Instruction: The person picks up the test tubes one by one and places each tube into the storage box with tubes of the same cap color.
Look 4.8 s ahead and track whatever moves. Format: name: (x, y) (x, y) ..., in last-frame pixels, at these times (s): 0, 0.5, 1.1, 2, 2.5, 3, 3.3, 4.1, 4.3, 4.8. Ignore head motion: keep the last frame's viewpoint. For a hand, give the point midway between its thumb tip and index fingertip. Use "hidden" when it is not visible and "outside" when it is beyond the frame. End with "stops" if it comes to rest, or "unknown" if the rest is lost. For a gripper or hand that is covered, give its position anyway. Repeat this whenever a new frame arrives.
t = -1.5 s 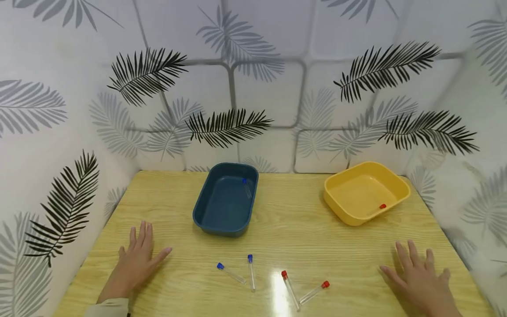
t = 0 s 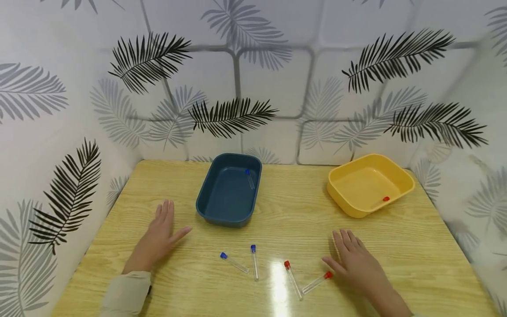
right hand: (324, 239) (292, 230) (265, 210) (247, 208) (251, 207) (253, 208) (253, 209) (253, 212) (253, 211) (275, 202)

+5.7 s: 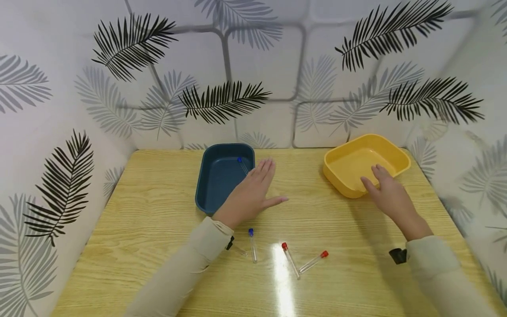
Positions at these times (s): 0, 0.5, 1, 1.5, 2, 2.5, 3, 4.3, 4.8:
yellow storage box: (366, 166) (366, 166) (366, 165) (366, 165) (361, 165) (354, 166) (342, 169) (318, 175) (311, 177)
left hand: (279, 178) (328, 185) (337, 185) (335, 183) (333, 186) (330, 190) (325, 197) (312, 212) (307, 216)
right hand: (359, 171) (383, 168) (385, 168) (384, 169) (380, 169) (375, 166) (362, 163) (336, 163) (328, 162)

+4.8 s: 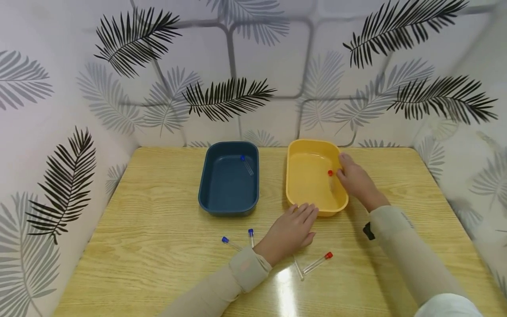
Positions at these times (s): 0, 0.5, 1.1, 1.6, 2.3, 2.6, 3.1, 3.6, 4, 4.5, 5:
yellow storage box: (316, 177) (308, 177) (301, 176) stops
left hand: (312, 216) (307, 216) (301, 215) (301, 214) (299, 214) (300, 213) (286, 189) stops
right hand: (333, 161) (324, 160) (317, 158) (316, 158) (315, 159) (318, 158) (332, 162) (324, 207) (315, 242) (312, 253) (312, 255)

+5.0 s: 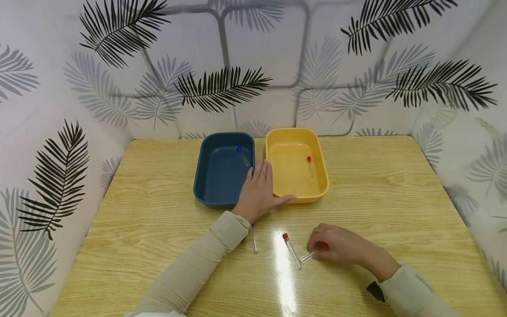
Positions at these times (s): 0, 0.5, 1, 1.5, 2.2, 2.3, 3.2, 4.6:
red-capped test tube: (315, 253) (314, 252) (315, 248) (319, 236) (332, 190) (332, 184) (313, 157) (290, 154)
right hand: (308, 246) (308, 247) (311, 243) (314, 230) (325, 187) (324, 181) (308, 155) (287, 152)

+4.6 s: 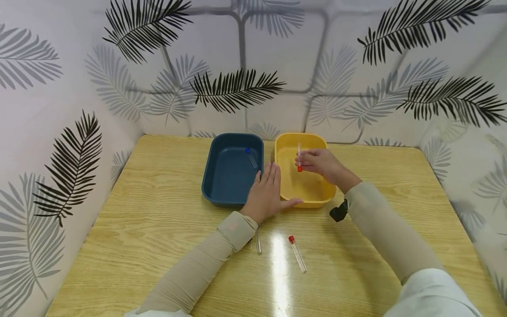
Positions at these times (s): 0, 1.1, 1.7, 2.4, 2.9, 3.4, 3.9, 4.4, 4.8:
red-capped test tube: (299, 158) (286, 171) stops
right hand: (296, 156) (286, 166) (284, 167) (285, 167) (289, 166) (303, 163) (322, 178) (316, 220) (305, 236)

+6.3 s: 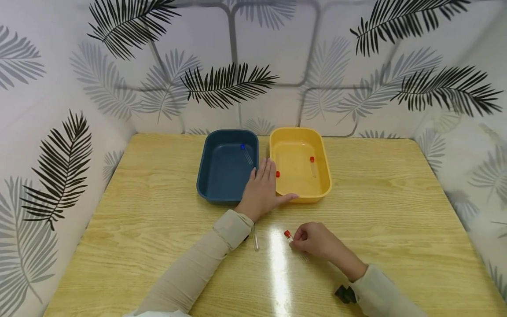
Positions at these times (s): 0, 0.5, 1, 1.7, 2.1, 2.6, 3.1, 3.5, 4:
red-capped test tube: (295, 246) (295, 245) (297, 243) (309, 228) (320, 212) (325, 184) (320, 167) (317, 159) (312, 155)
right hand: (292, 237) (291, 237) (293, 236) (303, 221) (314, 203) (319, 179) (315, 164) (311, 157) (307, 152)

